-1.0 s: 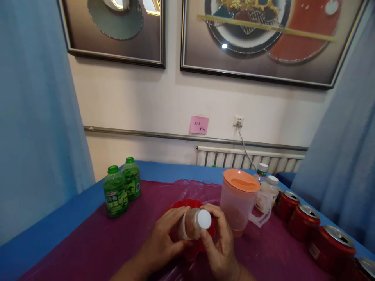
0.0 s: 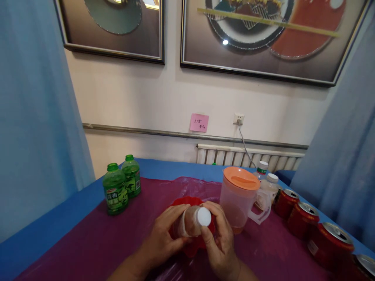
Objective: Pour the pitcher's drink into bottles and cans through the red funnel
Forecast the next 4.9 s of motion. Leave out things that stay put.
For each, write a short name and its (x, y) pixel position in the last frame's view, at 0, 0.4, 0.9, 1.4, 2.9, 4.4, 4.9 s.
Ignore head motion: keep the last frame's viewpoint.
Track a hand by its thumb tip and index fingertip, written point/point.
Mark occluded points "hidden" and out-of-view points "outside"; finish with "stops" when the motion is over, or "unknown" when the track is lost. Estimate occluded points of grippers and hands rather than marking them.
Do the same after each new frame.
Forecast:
clear bottle with white cap and cartoon label: (192, 222) (191, 218) (194, 222) (295, 230) (277, 206) stops
green plastic bottle: (115, 190) (115, 190) (115, 190) (115, 190) (115, 190) (113, 188) (129, 188)
left hand: (192, 239)/(190, 209) (189, 231)/(187, 205) (192, 243)/(188, 204) (183, 219)/(184, 201) (179, 211)/(182, 200) (125, 191)/(110, 188) (137, 189)/(126, 187)
right hand: (205, 229)/(204, 209) (198, 230)/(203, 206) (199, 236)/(204, 208) (298, 201)/(303, 197) unknown

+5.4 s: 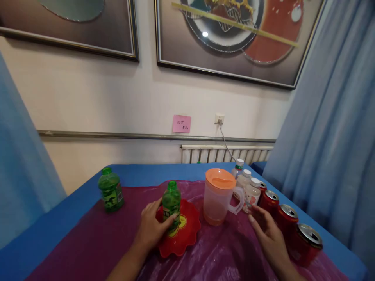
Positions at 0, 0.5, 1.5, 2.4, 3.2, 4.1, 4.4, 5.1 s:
green plastic bottle: (172, 208) (171, 211) (173, 213) (173, 216) stops
translucent pitcher with orange lid: (218, 197) (216, 198) (210, 182) stops
left hand: (174, 213)/(167, 198) (173, 220)/(166, 203) (175, 226)/(171, 204) (174, 231)/(172, 208) (174, 232)/(173, 209) stops
right hand: (248, 217)/(249, 207) (235, 187)/(236, 200) (202, 155)/(221, 158) (196, 157)/(216, 159) stops

